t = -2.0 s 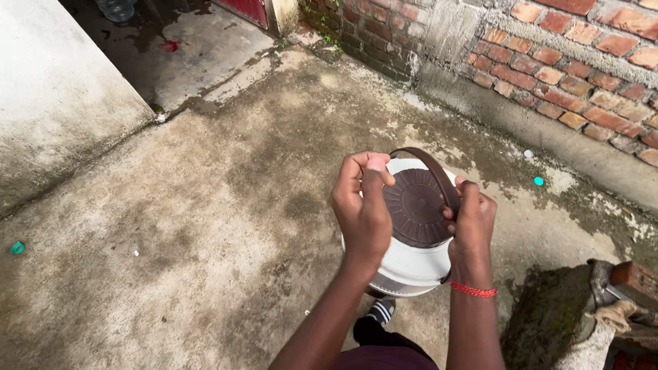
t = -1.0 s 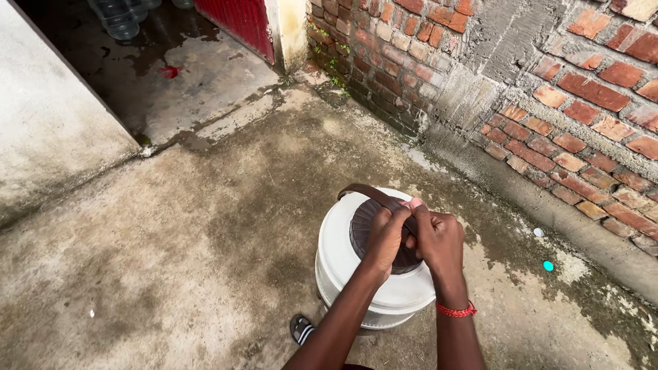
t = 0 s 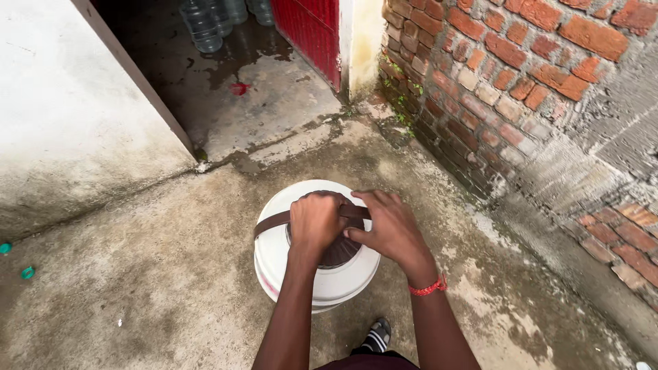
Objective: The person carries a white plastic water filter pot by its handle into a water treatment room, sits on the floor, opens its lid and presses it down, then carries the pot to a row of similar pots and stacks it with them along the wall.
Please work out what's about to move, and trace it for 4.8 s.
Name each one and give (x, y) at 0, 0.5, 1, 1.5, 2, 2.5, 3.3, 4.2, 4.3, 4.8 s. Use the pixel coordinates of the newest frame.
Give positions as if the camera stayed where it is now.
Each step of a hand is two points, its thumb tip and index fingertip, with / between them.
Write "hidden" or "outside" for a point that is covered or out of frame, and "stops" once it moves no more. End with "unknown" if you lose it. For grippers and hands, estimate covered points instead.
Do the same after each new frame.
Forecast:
white plastic water pot with brown handle: (317, 248) (352, 211) (394, 179) (328, 107) (301, 103) (261, 54) (298, 47) outside outside outside
round brown ribbed lid: (325, 229) (350, 178) (413, 166) (346, 87) (299, 92) (264, 47) (297, 40) outside outside outside
left hand: (342, 219)/(336, 211) (298, 142)/(264, 111) (268, 71)/(254, 66) (278, 58)/(273, 59) (269, 75)/(278, 79) (250, 20)/(258, 32) outside outside outside outside
right hand: (353, 228)/(362, 196) (367, 146)/(363, 155) (416, 119)/(417, 130) (355, 58)/(353, 74) outside/(307, 17) (297, 11)/(295, 31) (299, 16)/(301, 25) outside outside outside

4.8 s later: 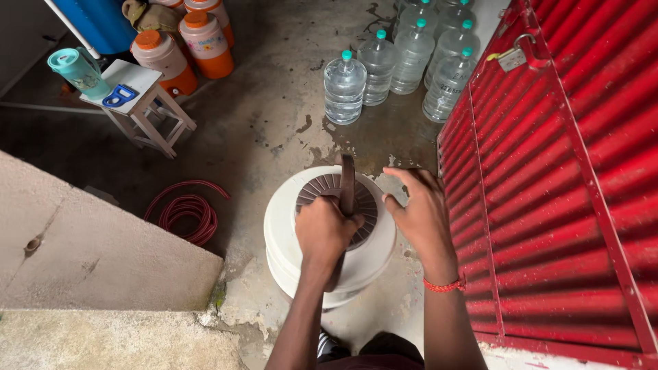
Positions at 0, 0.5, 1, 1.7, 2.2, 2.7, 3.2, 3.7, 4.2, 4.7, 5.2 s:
white plastic water pot with brown handle: (329, 236) (334, 165) (338, 138) (316, 70) (274, 82) (223, 82) (213, 47) (224, 15) (232, 1) outside outside
round brown ribbed lid: (336, 212) (342, 141) (331, 128) (326, 50) (279, 67) (218, 61) (197, 41) outside outside outside outside
left hand: (358, 220)/(344, 215) (333, 140)/(325, 130) (286, 106)/(265, 84) (271, 30)/(254, 10) (270, 52)/(262, 46) (209, 32)/(218, 52) (187, 5)/(195, 21) outside/(223, 4) outside outside outside
right hand: (387, 195)/(390, 168) (352, 131)/(355, 98) (324, 119)/(329, 120) (331, 21)/(342, 44) outside/(281, 2) outside outside outside outside outside outside

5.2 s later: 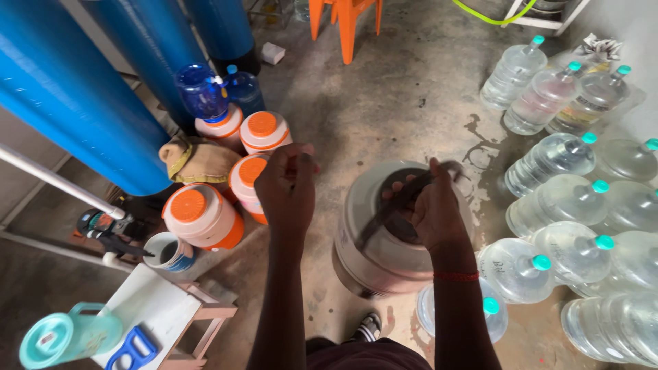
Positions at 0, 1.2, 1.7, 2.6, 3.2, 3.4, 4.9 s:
white plastic water pot with brown handle: (397, 228) (376, 111) (425, 100) (434, 48) (402, 10) outside outside
round brown ribbed lid: (413, 205) (386, 104) (445, 100) (428, 43) (404, 7) outside outside
left hand: (305, 157)/(308, 151) (354, 22)/(354, 28) outside (421, 8)/(436, 26) outside outside outside
right hand: (436, 163)/(413, 179) (445, 57)/(409, 91) (461, 54)/(455, 64) outside/(430, 14) outside outside outside

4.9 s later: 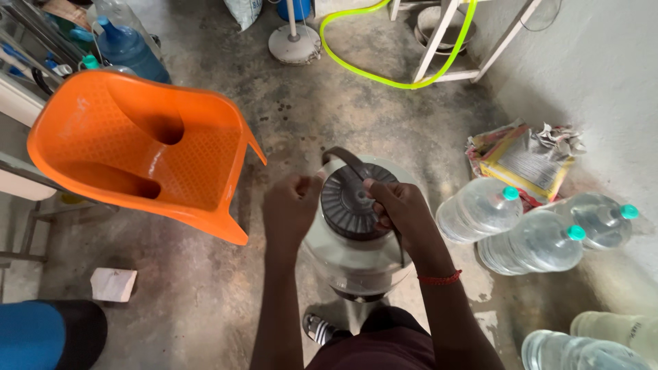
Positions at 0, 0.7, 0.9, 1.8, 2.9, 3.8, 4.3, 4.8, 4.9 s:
white plastic water pot with brown handle: (358, 230) (317, 103) (303, 79) (323, 86) (319, 185) (330, 198) (326, 196) (322, 203) (319, 203)
round brown ribbed lid: (360, 200) (326, 85) (314, 71) (331, 96) (321, 187) (328, 190) (328, 190) (323, 197) (320, 197)
left hand: (322, 172)/(313, 183) (321, 80)/(303, 91) (304, 62)/(297, 78) (328, 72)/(320, 91) (316, 178)/(308, 180) (306, 208)/(305, 203) (334, 185)/(345, 175) (332, 191)/(341, 185) (330, 193)/(334, 187)
right hand: (369, 182)/(371, 203) (333, 40)/(311, 77) (321, 32)/(299, 59) (357, 83)/(351, 78) (322, 198)/(310, 198) (328, 230)/(326, 237) (324, 216)/(329, 227) (320, 215)/(317, 225) (319, 214)/(318, 224)

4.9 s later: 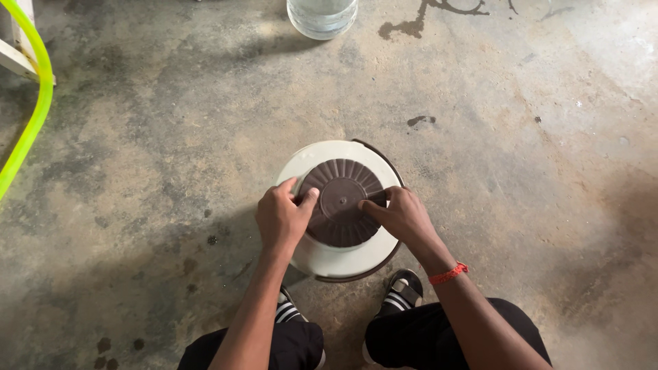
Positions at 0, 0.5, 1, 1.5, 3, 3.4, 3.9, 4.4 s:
white plastic water pot with brown handle: (338, 211) (327, 225) (327, 223) (344, 211) (326, 213) stops
round brown ribbed lid: (342, 202) (326, 221) (322, 217) (344, 202) (321, 205) (320, 212) stops
left hand: (314, 192)/(294, 189) (324, 228)/(287, 181) (287, 192)/(263, 207) (292, 170)/(277, 168) (283, 198)/(259, 183) (260, 202)/(258, 193) (258, 199)/(261, 192) (253, 197)/(259, 191)
right hand: (362, 206)/(375, 208) (317, 246)/(349, 177) (283, 243)/(324, 173) (300, 227)/(360, 164) (290, 243)/(320, 166) (283, 243)/(300, 170) (342, 259)/(279, 220) (267, 228)/(284, 163)

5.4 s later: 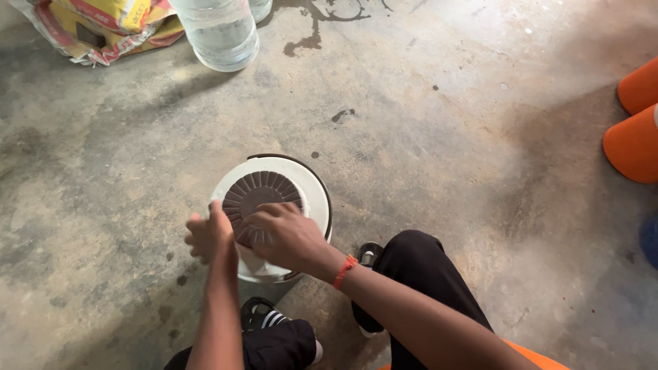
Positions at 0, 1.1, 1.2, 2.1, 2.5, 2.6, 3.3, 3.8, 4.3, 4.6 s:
white plastic water pot with brown handle: (269, 219) (265, 225) (265, 226) (264, 225) (263, 229) (262, 229) (268, 221) (279, 218) (274, 213) (277, 230)
round brown ribbed lid: (262, 210) (258, 219) (257, 220) (256, 219) (255, 223) (254, 223) (263, 213) (275, 206) (236, 181) (201, 172)
left hand: (219, 198)/(196, 209) (289, 247)/(245, 177) (283, 266)/(257, 182) (287, 266)/(275, 184) (294, 259)/(264, 182) (295, 258)/(262, 180) (283, 258)/(264, 174) (291, 249)/(281, 175) (266, 183)/(204, 166) (187, 160)/(176, 161)
right hand: (258, 250)/(247, 224) (277, 194)/(287, 182) (276, 193)/(285, 182) (274, 198)/(278, 191) (276, 199)/(283, 189) (277, 199)/(284, 189) (279, 196)/(288, 185) (290, 201)/(316, 189) (282, 179)/(303, 178) (290, 190)/(304, 180)

